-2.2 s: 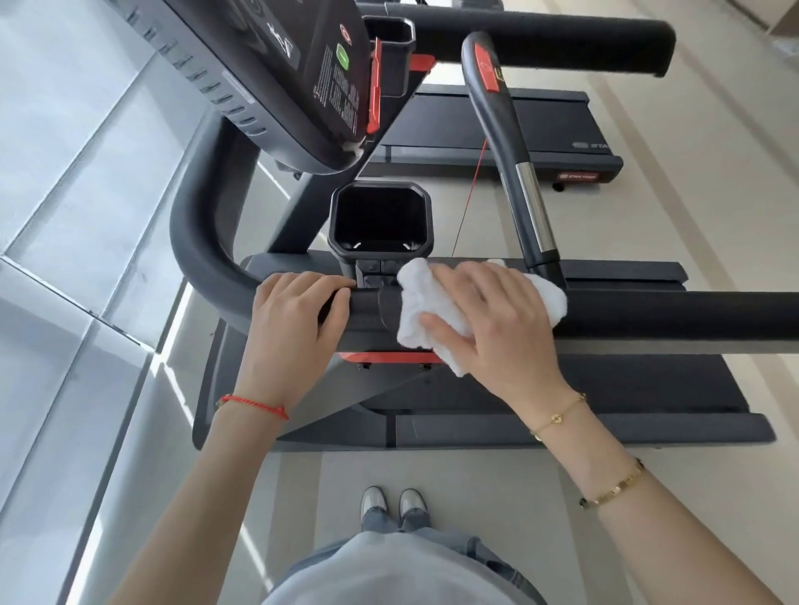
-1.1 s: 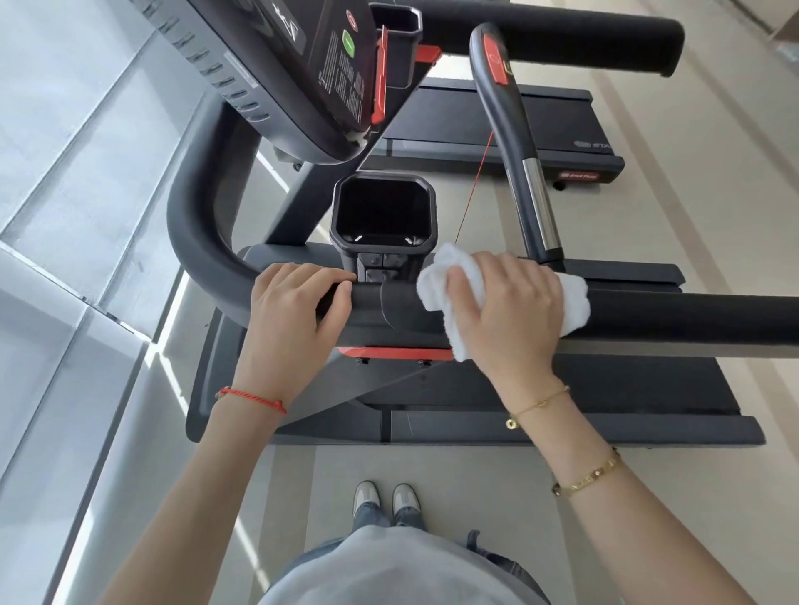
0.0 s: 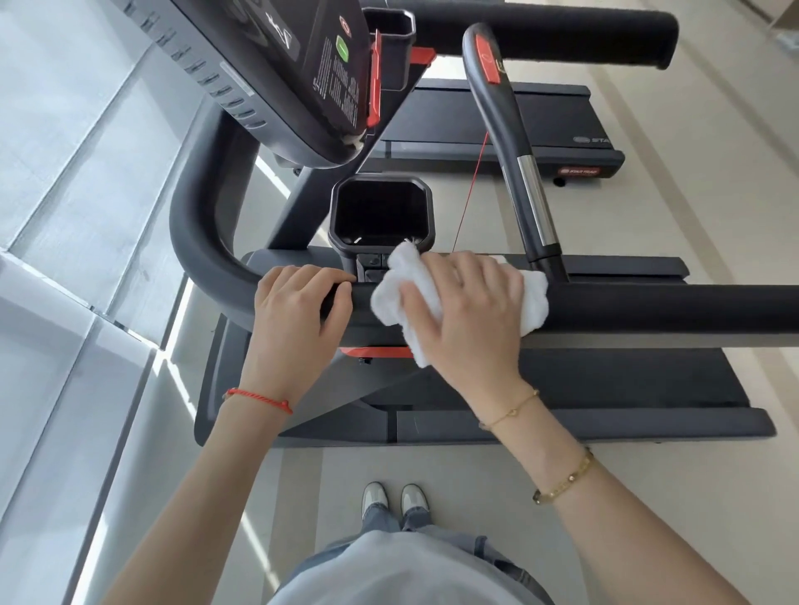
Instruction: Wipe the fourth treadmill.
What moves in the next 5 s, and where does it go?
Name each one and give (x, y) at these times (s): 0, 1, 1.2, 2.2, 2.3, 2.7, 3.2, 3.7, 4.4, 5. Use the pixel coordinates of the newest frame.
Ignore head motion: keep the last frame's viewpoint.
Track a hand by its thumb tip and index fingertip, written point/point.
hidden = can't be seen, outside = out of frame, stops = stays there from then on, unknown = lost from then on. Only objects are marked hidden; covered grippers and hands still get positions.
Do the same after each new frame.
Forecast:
white cleaning cloth: (418, 289) (608, 288) (654, 295) (545, 289) (528, 286) (476, 275) (434, 217) (384, 189) (404, 190) (403, 188)
left hand: (336, 281)/(348, 284) (515, 284)/(517, 279) (560, 284)/(557, 284) (474, 277)/(477, 268) (449, 273)/(455, 264) (383, 266)/(394, 251) (353, 227)/(348, 197) (345, 217)/(335, 179) (342, 212)/(331, 184) (344, 210)/(333, 183)
right hand: (418, 279)/(433, 271) (614, 276)/(612, 277) (668, 284)/(663, 275) (550, 275)/(551, 275) (532, 273)/(535, 274) (481, 256)/(491, 259) (433, 195)/(445, 194) (379, 193)/(362, 161) (395, 185)/(394, 163) (391, 185)/(398, 165)

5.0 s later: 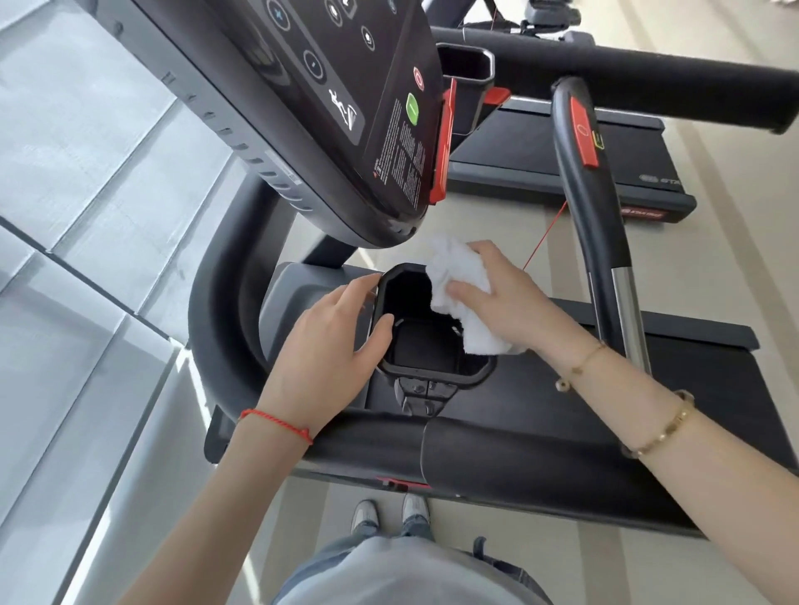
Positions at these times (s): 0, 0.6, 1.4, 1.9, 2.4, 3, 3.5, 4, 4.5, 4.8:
white cleaning cloth: (462, 282) (467, 297) (464, 292) (464, 292) (471, 305) (432, 358) (448, 367) (455, 366) (477, 294) (432, 279)
right hand: (449, 280)/(460, 251) (456, 299)/(477, 253) (456, 290)/(468, 261) (458, 288)/(470, 258) (464, 303)/(482, 262) (400, 376)/(420, 363) (422, 393)/(431, 368) (439, 370)/(455, 369) (459, 301)/(466, 260) (430, 289)/(410, 258)

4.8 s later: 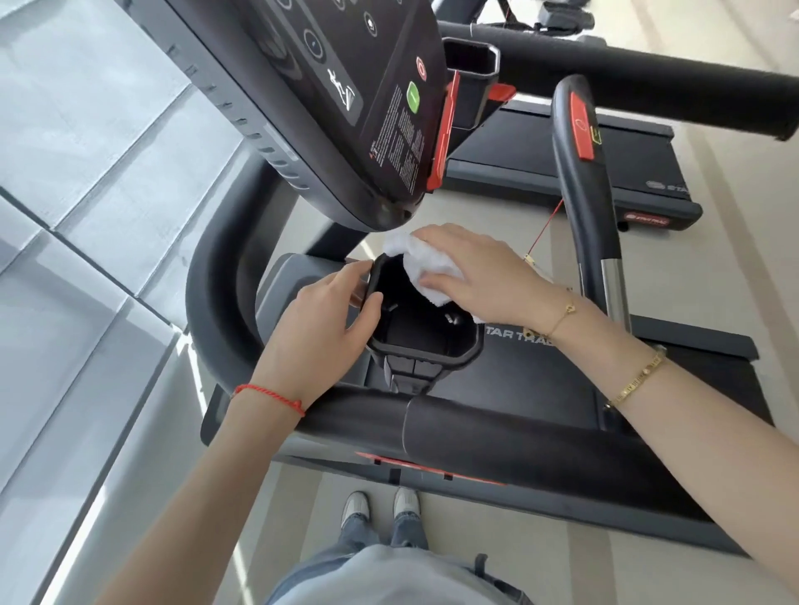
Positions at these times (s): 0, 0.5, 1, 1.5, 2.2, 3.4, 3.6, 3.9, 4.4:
white cleaning cloth: (426, 263) (426, 265) (443, 264) (454, 269) (472, 308) (426, 266) (422, 266) (427, 266) (486, 300)
left hand: (376, 294)/(373, 261) (379, 293)/(378, 260) (380, 293)/(377, 259) (381, 292)/(376, 258) (389, 290)/(385, 247) (387, 285)/(382, 256) stops
right hand: (424, 273)/(405, 242) (415, 262)/(392, 229) (423, 268)/(419, 252) (434, 273)/(436, 259) (450, 310)/(481, 272) (415, 270)/(397, 235) (414, 271)/(399, 237) (411, 271)/(399, 244) (471, 306)/(480, 253)

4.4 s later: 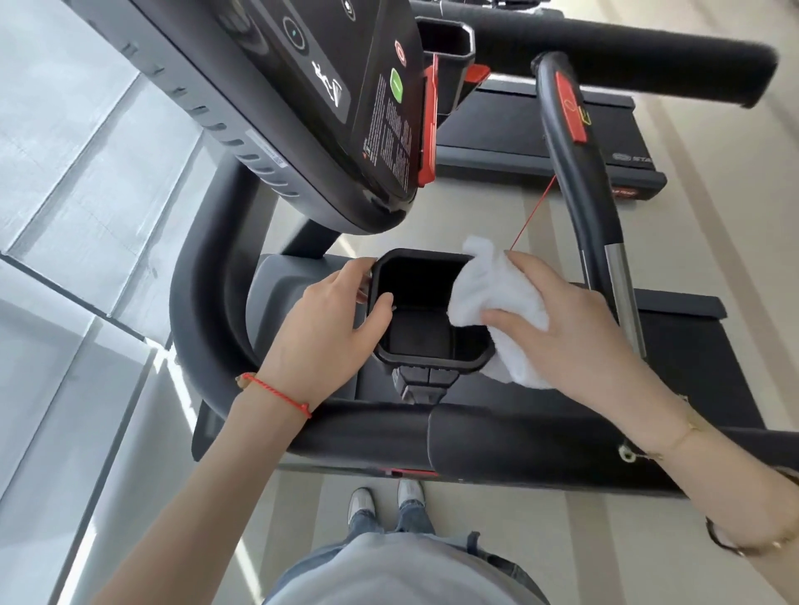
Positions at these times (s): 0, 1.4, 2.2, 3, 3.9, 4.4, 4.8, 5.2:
white cleaning cloth: (497, 299) (450, 361) (391, 307) (387, 350) (413, 264) (432, 265) (418, 267) (452, 270)
left hand: (391, 294)/(379, 261) (348, 305)/(354, 277) (316, 318)/(331, 287) (318, 322)/(329, 291) (378, 302)/(368, 265) stops
right hand: (482, 307)/(486, 251) (439, 380)/(450, 356) (362, 271)/(383, 296) (359, 357)/(395, 336) (394, 267)/(385, 241) (421, 265)/(406, 244) (406, 261)/(394, 239) (440, 256)/(436, 236)

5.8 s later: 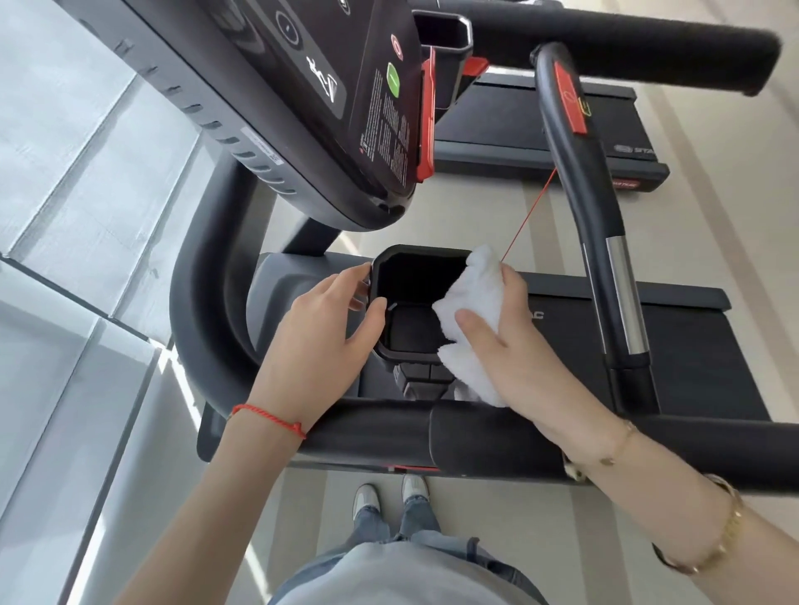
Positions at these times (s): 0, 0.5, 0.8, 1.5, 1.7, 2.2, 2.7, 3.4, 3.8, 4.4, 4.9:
white cleaning cloth: (474, 312) (417, 266) (438, 263) (434, 262) (433, 263) (469, 273) (468, 270) (413, 349) (433, 358) (459, 344) (468, 308)
left hand: (381, 299)/(370, 263) (380, 297)/(369, 261) (381, 297)/(374, 263) (382, 296)/(373, 260) (382, 297)/(375, 261) (382, 300)/(373, 264) (381, 299)/(372, 263) (353, 302)/(367, 278) (361, 307)/(369, 277) (371, 305)/(371, 276) (382, 302)/(369, 258)
right hand: (463, 304)/(485, 254) (405, 268)/(374, 237) (423, 265)/(400, 225) (418, 267)/(401, 238) (423, 264)/(412, 230) (451, 264)/(472, 226) (448, 265)/(465, 226) (381, 363)/(411, 356) (417, 376)/(427, 347) (452, 362)/(453, 288) (447, 317)/(474, 248)

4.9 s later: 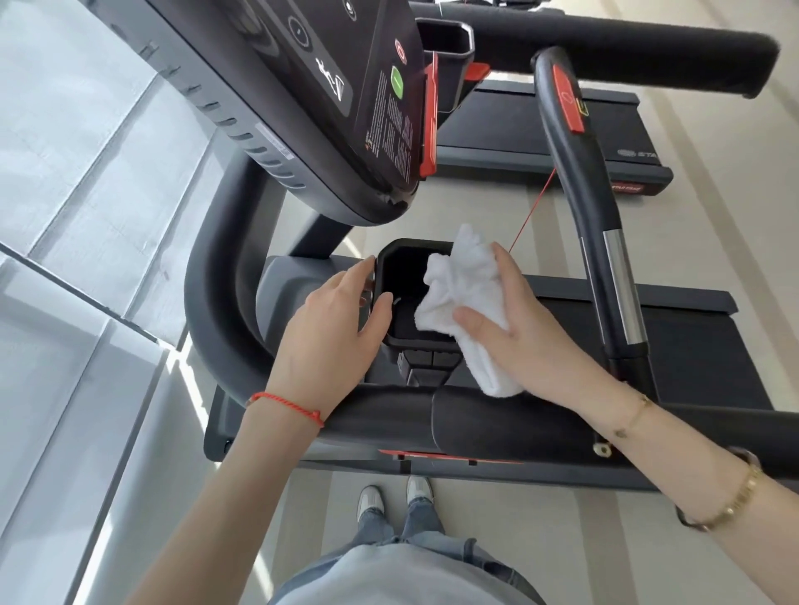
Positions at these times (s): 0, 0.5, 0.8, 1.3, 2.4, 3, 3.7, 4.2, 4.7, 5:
white cleaning cloth: (469, 299) (454, 280) (417, 273) (430, 272) (463, 354) (469, 354) (495, 260) (456, 268) stops
left hand: (386, 292)/(374, 252) (386, 292)/(374, 254) (388, 293)/(380, 252) (388, 294)/(380, 255) (368, 286)/(374, 266) (367, 287)/(378, 269) (384, 294)/(378, 260) (387, 288)/(373, 253) stops
right hand: (448, 307)/(475, 242) (442, 284)/(445, 227) (401, 279)/(385, 231) (416, 267)/(407, 227) (454, 378)/(444, 306) (454, 376)/(455, 335) (480, 268)/(504, 223) (441, 268)/(431, 227) (441, 258)/(435, 229) (440, 258)/(435, 225)

